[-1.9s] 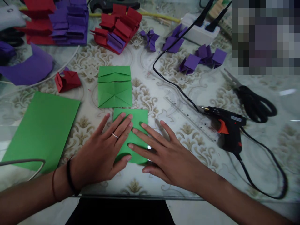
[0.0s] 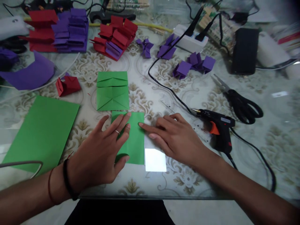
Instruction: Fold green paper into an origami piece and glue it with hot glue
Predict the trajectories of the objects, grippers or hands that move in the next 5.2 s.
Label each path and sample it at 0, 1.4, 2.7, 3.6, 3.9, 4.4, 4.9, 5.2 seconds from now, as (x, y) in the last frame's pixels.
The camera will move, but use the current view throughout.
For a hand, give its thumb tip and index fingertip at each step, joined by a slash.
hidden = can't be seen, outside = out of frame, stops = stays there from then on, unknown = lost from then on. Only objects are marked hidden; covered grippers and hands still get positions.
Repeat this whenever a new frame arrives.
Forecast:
creased green paper sheet: (127, 137) (127, 138) (127, 138) (127, 137) (126, 142) (128, 147) (120, 142) (121, 141)
left hand: (128, 155)/(130, 129) (128, 155)/(129, 129) (127, 154)/(129, 129) (127, 153)/(129, 129) (126, 158)/(132, 134) (114, 163)/(126, 151) (111, 151)/(122, 140) (116, 154)/(124, 140)
right hand: (149, 135)/(139, 125) (153, 159)/(143, 144) (149, 132)/(142, 124) (153, 177)/(144, 168) (154, 147)/(142, 134) (151, 171)/(142, 154) (140, 188)/(130, 166) (142, 161)/(129, 152)

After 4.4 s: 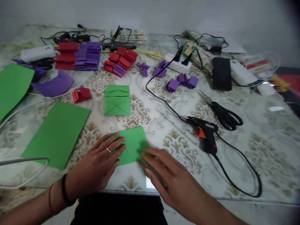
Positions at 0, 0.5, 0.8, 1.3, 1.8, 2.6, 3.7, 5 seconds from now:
creased green paper sheet: (129, 146) (123, 141) (123, 141) stops
left hand: (117, 160)/(127, 149) (114, 149)/(124, 140) (119, 152)/(125, 140) (117, 152)/(130, 135) (123, 156)/(130, 137) (126, 157)/(131, 130) (123, 156)/(134, 133) (124, 155)/(134, 133)
right hand: (148, 165)/(140, 152) (139, 180)/(131, 162) (140, 158)/(130, 150) (140, 146)/(130, 140) (136, 145)/(131, 140) (134, 145)/(131, 136) (143, 138)/(136, 132) (143, 173)/(133, 166)

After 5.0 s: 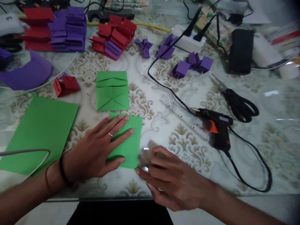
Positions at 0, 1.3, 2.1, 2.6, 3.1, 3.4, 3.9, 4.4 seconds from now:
creased green paper sheet: (123, 140) (123, 141) (122, 139) (124, 141) (121, 162) (123, 146) (123, 151) (124, 131)
left hand: (124, 158)/(134, 132) (123, 158)/(138, 137) (116, 152)/(120, 127) (117, 146)/(126, 115) (122, 148)/(128, 120) (125, 144)/(118, 108) (111, 129)/(103, 100) (105, 122)/(102, 123)
right hand: (147, 179)/(135, 171) (151, 126)/(141, 121) (130, 158)/(125, 133) (128, 150)/(122, 113) (134, 140)/(135, 144) (149, 139)/(150, 145) (145, 144)/(156, 142) (144, 126)/(143, 117)

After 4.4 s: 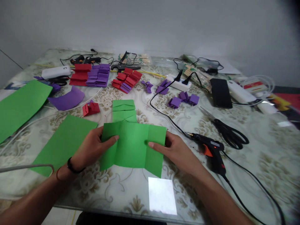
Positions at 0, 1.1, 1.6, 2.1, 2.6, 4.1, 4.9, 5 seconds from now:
creased green paper sheet: (133, 146) (137, 151) (137, 153) (131, 162) (131, 164) (132, 166) (131, 163) (130, 163)
left hand: (120, 137)/(116, 138) (119, 139)/(119, 133) (120, 138)/(119, 130) (120, 143)/(126, 137) (116, 152)/(129, 150) (123, 172)/(129, 156) (123, 171)/(132, 157) (122, 171)/(132, 157)
right hand: (149, 142)/(148, 136) (157, 141)/(153, 137) (156, 140)/(153, 138) (151, 146)/(146, 143) (150, 156)/(139, 151) (149, 168)/(142, 160) (167, 174)/(155, 165) (170, 175)/(158, 166)

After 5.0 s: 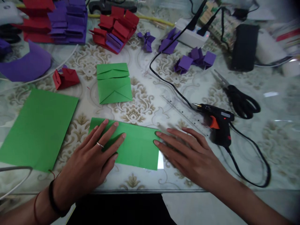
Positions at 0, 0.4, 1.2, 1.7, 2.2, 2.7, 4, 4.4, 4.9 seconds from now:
left hand: (114, 152)/(125, 137) (115, 153)/(127, 137) (125, 162)/(130, 139) (124, 162)/(130, 139) (125, 162)/(129, 136) (125, 161)/(127, 135) (129, 169)/(129, 136) stops
right hand: (168, 150)/(155, 143) (169, 149)/(159, 145) (168, 152)/(150, 146) (168, 149)/(148, 149) (167, 153)/(154, 149) (167, 155)/(153, 148) (141, 139)/(127, 123) (147, 142)/(140, 126) (170, 145)/(160, 130)

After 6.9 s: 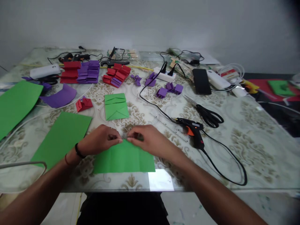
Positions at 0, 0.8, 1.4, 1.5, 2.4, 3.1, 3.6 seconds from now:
creased green paper sheet: (125, 155) (132, 152) (128, 155) (128, 156) (124, 156) (127, 150) (129, 154)
left hand: (122, 140)/(120, 144) (116, 135)/(116, 139) (124, 140)/(124, 143) (123, 140)/(123, 144) (121, 139)/(122, 141) (113, 131)/(111, 136) (121, 138)/(120, 140)
right hand: (130, 139)/(129, 140) (135, 137)/(133, 140) (129, 141)/(127, 143) (131, 142)/(129, 144) (127, 140)/(126, 142) (141, 133)/(140, 135) (127, 140)/(125, 141)

